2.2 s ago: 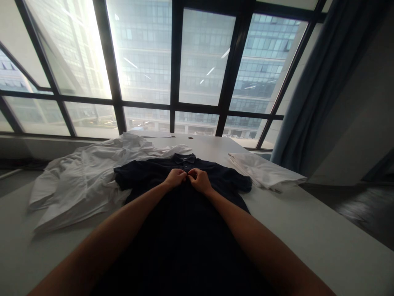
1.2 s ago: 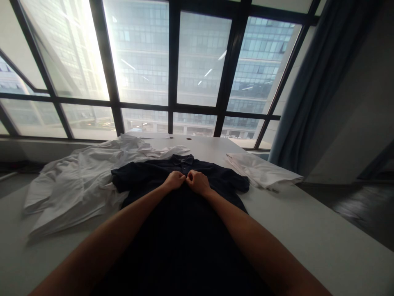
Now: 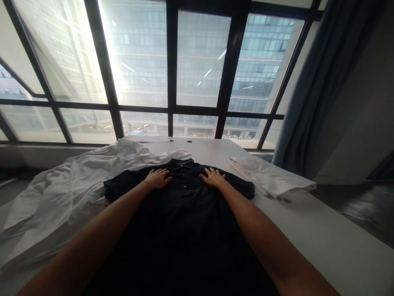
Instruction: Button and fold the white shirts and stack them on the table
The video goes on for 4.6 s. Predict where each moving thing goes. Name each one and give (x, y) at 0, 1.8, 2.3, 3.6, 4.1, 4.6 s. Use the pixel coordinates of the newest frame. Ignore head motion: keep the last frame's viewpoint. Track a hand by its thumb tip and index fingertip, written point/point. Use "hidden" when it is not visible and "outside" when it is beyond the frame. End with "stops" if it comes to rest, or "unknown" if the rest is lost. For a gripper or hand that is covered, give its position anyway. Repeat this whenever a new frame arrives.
dark navy short-sleeved shirt: (185, 225) (187, 223) (188, 224) (190, 241) (183, 225) (184, 232)
left hand: (173, 177)/(171, 172) (120, 166)/(120, 164) (163, 191)/(158, 182) (159, 226)/(156, 219) (131, 172)/(122, 170) (131, 165)/(128, 151)
right hand: (199, 173)/(205, 168) (235, 181)/(244, 171) (218, 194)/(217, 185) (227, 211)/(235, 206) (208, 192)/(211, 189) (210, 193)/(211, 191)

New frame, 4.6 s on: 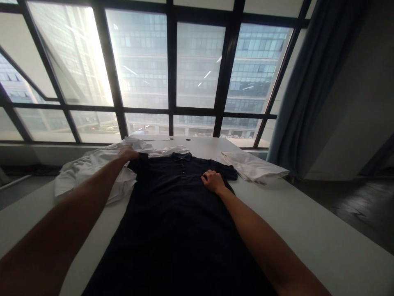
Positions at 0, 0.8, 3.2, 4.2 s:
left hand: (141, 154)/(138, 144) (169, 187)/(171, 187) (176, 184)/(175, 176) (174, 184)/(175, 182)
right hand: (201, 177)/(203, 176) (202, 177)/(203, 176) (221, 162)/(222, 160) (186, 174)/(188, 170)

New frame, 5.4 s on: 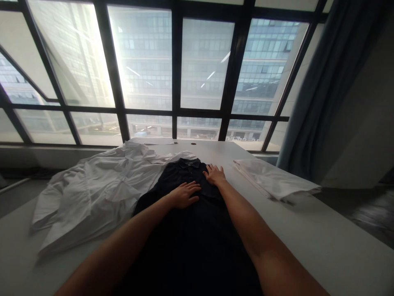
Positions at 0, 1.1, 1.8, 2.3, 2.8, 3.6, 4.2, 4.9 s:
dark navy short-sleeved shirt: (188, 215) (196, 233) (206, 252) (211, 248) (218, 251) (205, 230) (199, 246) (199, 249)
left hand: (199, 199)/(202, 190) (145, 218)/(132, 220) (154, 269)/(163, 245) (189, 275)/(190, 238) (205, 275)/(201, 234) (191, 212)/(186, 195) (194, 215)/(195, 201) outside/(206, 240)
right hand: (203, 172)/(207, 167) (239, 215)/(250, 214) (248, 226)/(251, 221) (246, 226)/(244, 218) (247, 224)/(241, 215) unknown

